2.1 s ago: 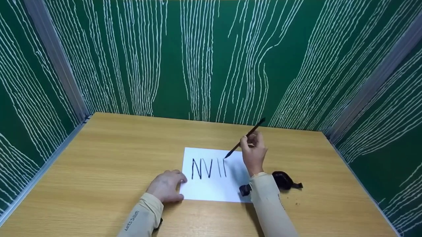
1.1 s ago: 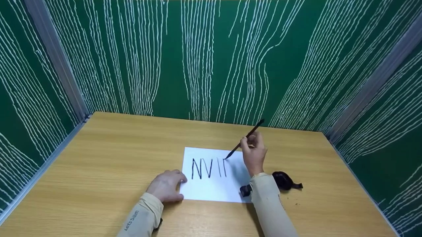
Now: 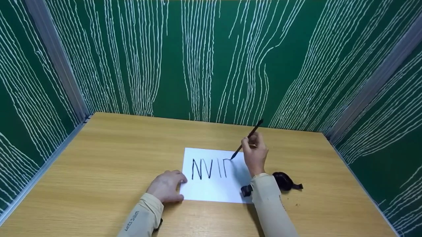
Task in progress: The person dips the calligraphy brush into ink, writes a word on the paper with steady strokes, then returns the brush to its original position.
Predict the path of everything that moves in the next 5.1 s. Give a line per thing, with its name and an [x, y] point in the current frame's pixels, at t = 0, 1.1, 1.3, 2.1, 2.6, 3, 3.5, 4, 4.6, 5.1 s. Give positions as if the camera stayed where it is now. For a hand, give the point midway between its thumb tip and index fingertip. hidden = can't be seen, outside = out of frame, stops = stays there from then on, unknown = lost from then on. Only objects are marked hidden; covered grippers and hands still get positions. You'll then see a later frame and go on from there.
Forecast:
dark calligraphy brush: [247, 140] [248, 141] [248, 141] [247, 143] [246, 145] [245, 145] [243, 146] [240, 147] [244, 144] [257, 139]
right hand: [255, 136] [256, 135] [257, 136] [255, 137] [255, 137] [253, 138] [251, 138] [249, 139] [254, 137] [266, 134]

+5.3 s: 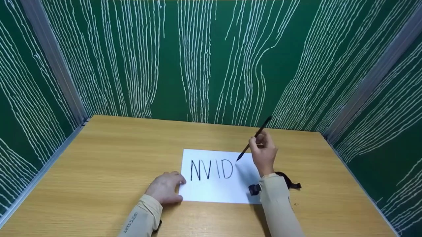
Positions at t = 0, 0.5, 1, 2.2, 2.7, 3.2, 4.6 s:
dark calligraphy brush: [254, 139] [255, 139] [253, 139] [251, 142] [251, 145] [251, 147] [258, 140]

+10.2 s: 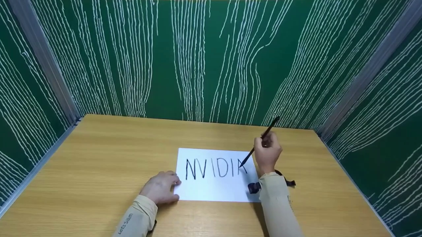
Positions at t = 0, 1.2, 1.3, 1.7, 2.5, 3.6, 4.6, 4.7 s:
dark calligraphy brush: [259, 142] [262, 143] [262, 143] [263, 143] [258, 141] [255, 141] [269, 146] [271, 148]
right hand: [269, 136] [271, 136] [272, 136] [272, 136] [272, 132] [269, 131] [282, 134] [285, 134]

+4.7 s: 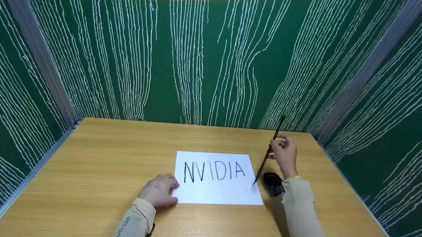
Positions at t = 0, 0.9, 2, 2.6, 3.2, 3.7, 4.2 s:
dark calligraphy brush: [269, 150] [282, 153] [285, 163] [282, 165] [281, 167] stops
right hand: [282, 137] [293, 141] [292, 146] [287, 151] [284, 154] [283, 158] [283, 159]

